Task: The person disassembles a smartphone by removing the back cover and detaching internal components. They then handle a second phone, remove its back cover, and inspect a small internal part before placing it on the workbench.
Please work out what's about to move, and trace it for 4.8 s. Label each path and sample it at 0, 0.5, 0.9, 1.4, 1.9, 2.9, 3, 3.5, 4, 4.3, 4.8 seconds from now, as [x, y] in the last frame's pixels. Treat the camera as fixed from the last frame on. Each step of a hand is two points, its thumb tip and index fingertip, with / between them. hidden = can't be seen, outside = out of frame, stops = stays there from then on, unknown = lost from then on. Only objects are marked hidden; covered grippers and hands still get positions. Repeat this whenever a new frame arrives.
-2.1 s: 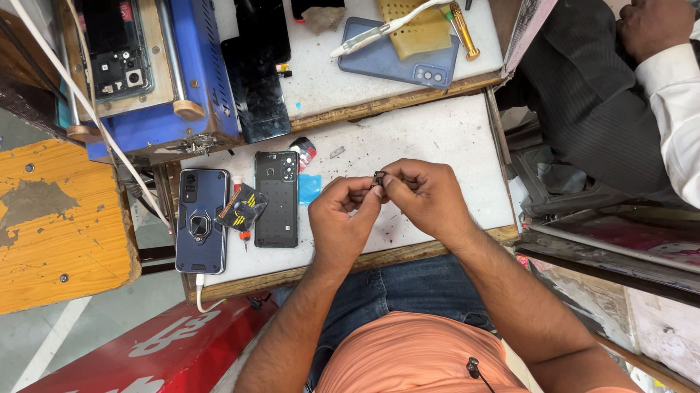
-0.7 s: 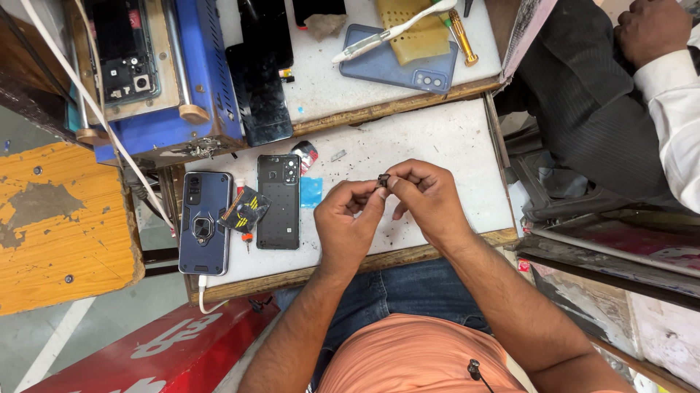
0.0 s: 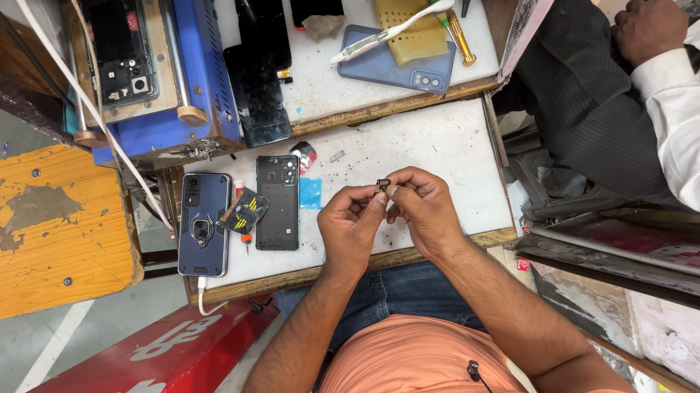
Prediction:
left hand: [382, 198]/[381, 191] [386, 200]/[385, 192] [387, 201]/[385, 191] [388, 201]/[387, 193] [386, 201]/[385, 191] [376, 194]/[373, 185] [373, 192]/[369, 182] [381, 203]/[382, 191] [384, 203]/[385, 193] stops
right hand: [392, 189]/[386, 188] [393, 192]/[388, 189] [394, 190]/[389, 187] [395, 192]/[389, 188] [392, 191]/[387, 186] [395, 198]/[392, 197] [399, 205]/[395, 211] [390, 195]/[388, 181] [392, 192]/[393, 194] stops

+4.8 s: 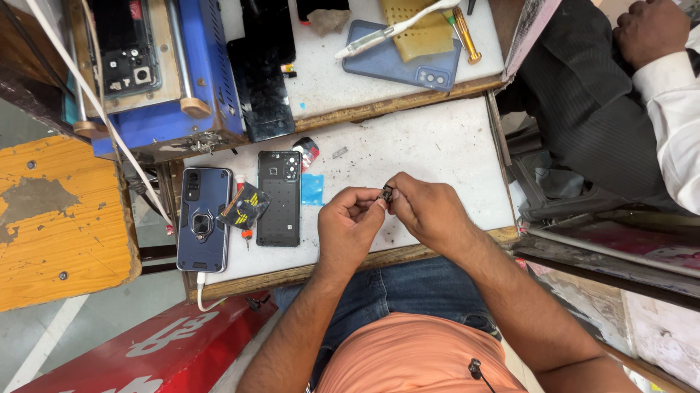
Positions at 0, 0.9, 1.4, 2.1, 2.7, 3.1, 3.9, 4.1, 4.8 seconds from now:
left hand: [382, 203]/[384, 196] [387, 198]/[391, 191] [390, 199]/[394, 193] [398, 203]/[399, 196] [400, 205]/[402, 198] [394, 202]/[397, 194] [398, 205]/[401, 197] [393, 201]/[397, 194] [391, 198]/[391, 188]
right hand: [391, 191]/[390, 194] [398, 190]/[394, 201] [398, 191]/[395, 200] [405, 184]/[399, 200] [406, 179]/[403, 200] [402, 191]/[399, 200] [407, 183]/[402, 201] [404, 186]/[398, 200] [402, 187]/[397, 181]

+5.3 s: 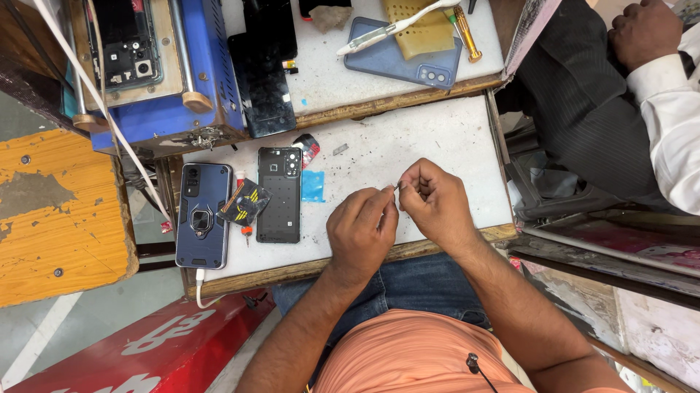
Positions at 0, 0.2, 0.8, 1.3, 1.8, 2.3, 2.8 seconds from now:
small black and silver phone component: [397, 188] [397, 188] [385, 179] [395, 189] [393, 187] [383, 190] [280, 187]
left hand: [390, 195]/[389, 189] [391, 195]/[388, 187] [381, 189]/[379, 179] [395, 201]/[397, 196] [392, 198]/[396, 191] [379, 201]/[381, 192] [252, 171]/[242, 160]
right hand: [403, 185]/[403, 189] [404, 188]/[406, 193] [400, 189]/[401, 170] [400, 179]/[398, 194] [402, 185]/[396, 196] [418, 177]/[405, 177] [470, 136]/[459, 152]

